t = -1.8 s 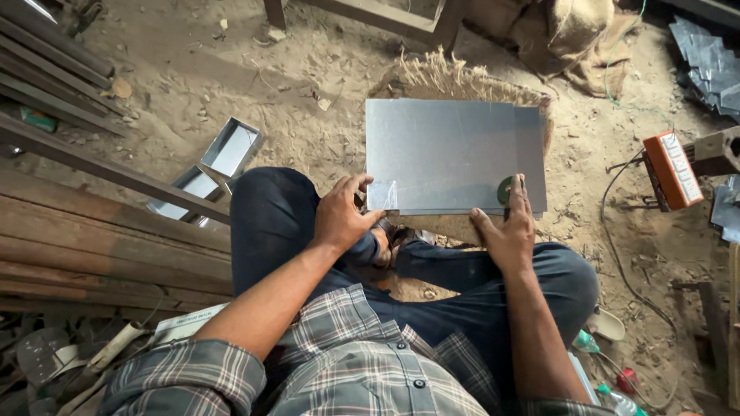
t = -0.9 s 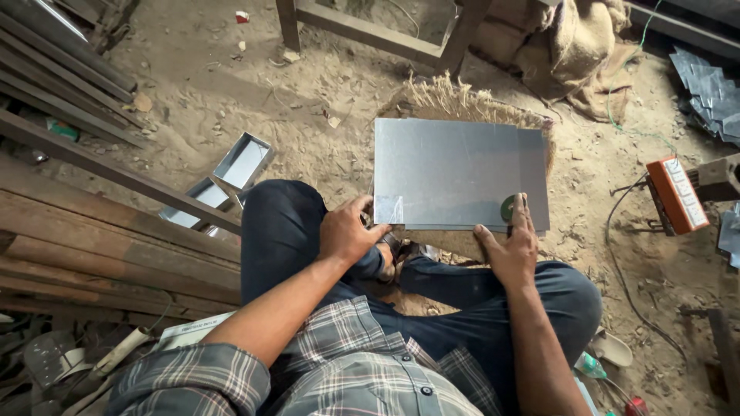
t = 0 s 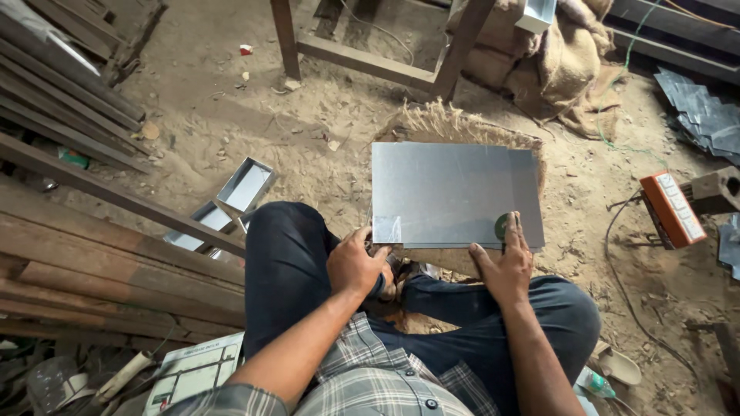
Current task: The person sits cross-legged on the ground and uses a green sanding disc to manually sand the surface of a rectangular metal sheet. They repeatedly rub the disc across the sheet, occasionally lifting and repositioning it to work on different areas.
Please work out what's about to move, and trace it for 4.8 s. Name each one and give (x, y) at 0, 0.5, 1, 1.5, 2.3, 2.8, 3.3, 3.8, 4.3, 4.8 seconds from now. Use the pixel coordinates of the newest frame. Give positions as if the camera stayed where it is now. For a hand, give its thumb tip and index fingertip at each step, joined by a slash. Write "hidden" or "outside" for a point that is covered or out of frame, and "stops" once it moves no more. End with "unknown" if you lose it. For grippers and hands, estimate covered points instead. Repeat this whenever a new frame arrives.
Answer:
green sanding disc: (503, 228) (504, 228) (502, 228) (502, 232) (476, 243) (408, 223) (394, 199) (390, 222) (399, 201) (400, 229)
left hand: (388, 247)/(370, 227) (386, 244)/(371, 232) (383, 240)/(371, 231) (383, 240)/(372, 232) (380, 215)/(374, 206) stops
right hand: (472, 245)/(517, 213) (473, 245)/(516, 211) (472, 250)/(514, 216) (473, 251)/(514, 218) (460, 242)/(469, 229) (407, 228)/(417, 206) (389, 202)/(396, 181) (392, 230)/(398, 206) (400, 202)/(402, 184) (397, 230)/(400, 215)

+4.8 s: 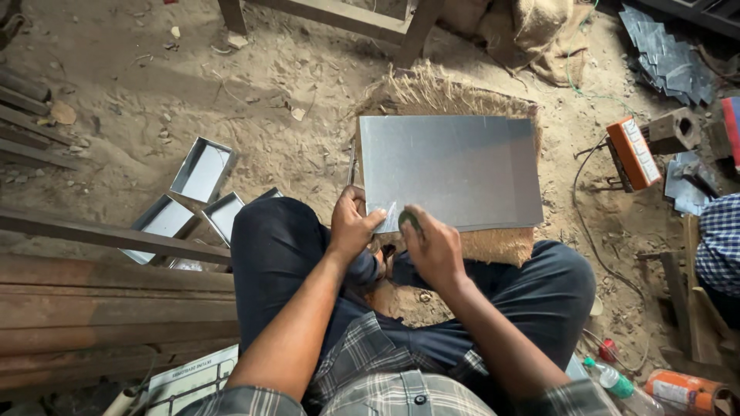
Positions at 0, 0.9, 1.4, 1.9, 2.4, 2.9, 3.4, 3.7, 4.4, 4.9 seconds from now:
green sanding disc: (408, 221) (409, 205) (433, 250) (434, 250) (422, 234) (411, 206) (410, 201) (411, 240) (410, 219) (410, 232)
rectangular metal sheet: (436, 172) (439, 177) (443, 185) (449, 186) (443, 180) (441, 175) stops
left hand: (383, 211)/(374, 197) (385, 213)/(373, 202) (384, 219)/(375, 208) (386, 223)/(382, 226) (384, 218)/(380, 218) (387, 215)/(384, 211) stops
right hand: (406, 224)/(407, 206) (409, 207)/(410, 190) (431, 250)/(435, 230) (438, 257)/(447, 235) (424, 233)/(427, 217) (409, 211)/(416, 183) (409, 203)/(411, 178) (413, 246)/(412, 221) (408, 224)/(409, 206) (411, 238)/(405, 220)

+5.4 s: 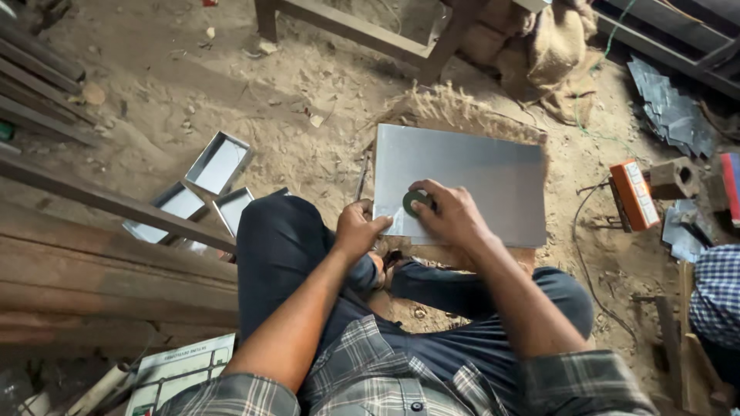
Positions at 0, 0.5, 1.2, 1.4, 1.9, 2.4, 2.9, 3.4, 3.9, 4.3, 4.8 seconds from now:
green sanding disc: (416, 202) (383, 191) (387, 191) (404, 193) (403, 193) (386, 194) (371, 195) (409, 200) (418, 243) (431, 276) (433, 275)
rectangular metal sheet: (445, 185) (446, 177) (448, 177) (446, 178) (446, 179) (447, 181) (447, 186) (445, 188) (452, 188) (453, 193) (457, 194)
left hand: (391, 218)/(388, 213) (390, 216)/(387, 215) (389, 218)/(390, 205) (391, 217)/(390, 210) (390, 217)/(390, 210) (387, 219)/(387, 213) (389, 217)/(378, 221) (387, 217)/(385, 213) (392, 217)/(388, 213) (379, 209)/(378, 219) (379, 212)/(373, 225)
right hand: (414, 204)/(413, 186) (383, 194)/(383, 184) (384, 194)/(385, 185) (398, 194)/(401, 187) (395, 196)/(397, 188) (383, 197)/(384, 191) (374, 198)/(374, 191) (406, 201)/(409, 192) (411, 241)/(418, 248) (429, 277)/(432, 268) (431, 276)/(434, 269)

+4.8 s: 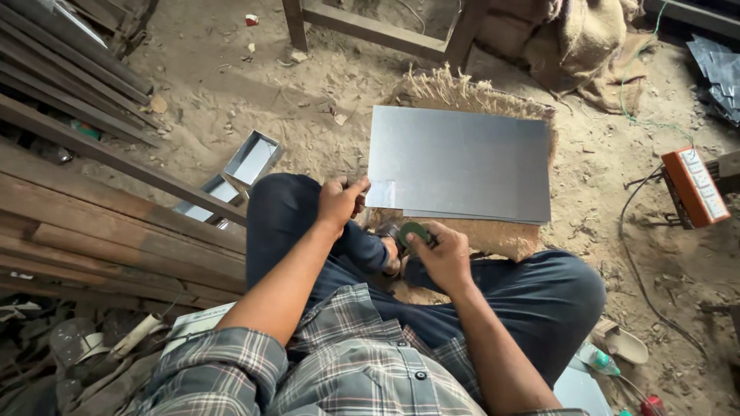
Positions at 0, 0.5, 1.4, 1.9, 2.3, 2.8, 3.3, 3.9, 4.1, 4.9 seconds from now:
green sanding disc: (413, 236) (414, 235) hidden hidden (512, 194) (496, 193) (491, 193) stops
rectangular metal sheet: (443, 162) (444, 164) (482, 174) (463, 152) (439, 143) stops
small square metal piece: (382, 193) (381, 197) (380, 190) (358, 179) (371, 187) (387, 189) stops
left hand: (367, 179)/(362, 192) (380, 193)/(366, 194) (365, 185)/(364, 191) (346, 178)/(347, 180) (358, 181)/(359, 185) (380, 183)/(378, 186) stops
right hand: (410, 236)/(415, 231) (414, 238)/(412, 223) (485, 211)/(479, 211) (519, 192)/(522, 189) (502, 189)/(514, 178) (485, 193)/(503, 179) (474, 196)/(497, 181) stops

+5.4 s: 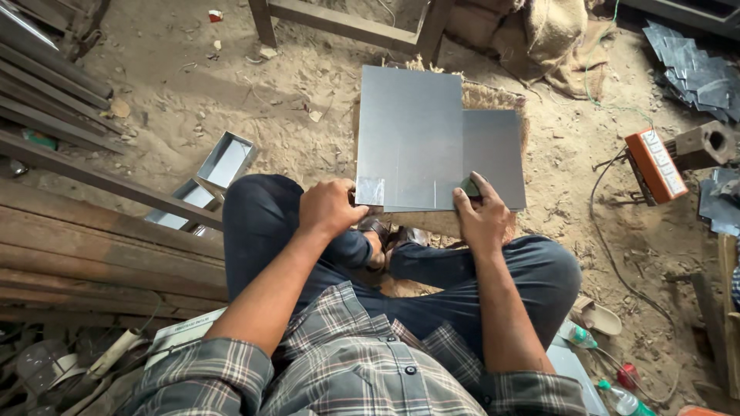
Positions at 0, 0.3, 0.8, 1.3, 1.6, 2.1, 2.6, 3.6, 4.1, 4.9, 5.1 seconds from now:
green sanding disc: (471, 186) (470, 186) (470, 186) (468, 186) (470, 185) (471, 185) (471, 187) (460, 183) (405, 187) (380, 168) (380, 177)
rectangular metal sheet: (410, 138) (410, 138) (409, 138) (408, 137) (410, 135) (410, 135) (410, 138) (403, 135) (404, 130) (396, 124) (395, 123)
left hand: (366, 207)/(354, 193) (369, 207)/(354, 192) (372, 208)/(353, 193) (368, 206)/(358, 165) (369, 205)/(362, 172) (371, 206)/(362, 174) (370, 207)/(363, 177) (364, 185)/(344, 194) (369, 183)/(351, 185) (363, 176)/(360, 173) (362, 173)/(361, 171)
right hand: (458, 188)/(476, 173) (457, 189)/(475, 173) (458, 189)/(475, 173) (458, 189)/(474, 172) (458, 188)/(477, 172) (459, 189)/(476, 173) (459, 190)/(477, 173) (450, 188)/(465, 169) (404, 187)/(411, 172) (380, 164)/(381, 149) (379, 171)/(380, 158)

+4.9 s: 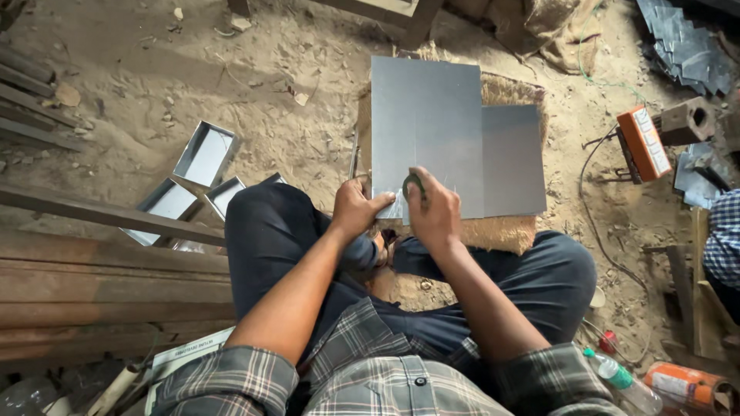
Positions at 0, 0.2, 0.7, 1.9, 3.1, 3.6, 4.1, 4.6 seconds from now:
green sanding disc: (413, 188) (413, 198) (414, 208) (414, 206) (424, 212) (412, 182) (385, 183) (388, 184)
left hand: (391, 195)/(386, 190) (391, 193)/(387, 188) (392, 195)/(389, 189) (393, 197)/(390, 192) (392, 198)/(386, 190) (397, 201)/(374, 204) stops
right hand: (413, 185)/(413, 168) (412, 193)/(412, 177) (411, 202)/(412, 188) (413, 202)/(412, 191) (414, 210)/(411, 196) (410, 184)/(412, 173) (384, 187)/(390, 180) (386, 188)/(392, 182)

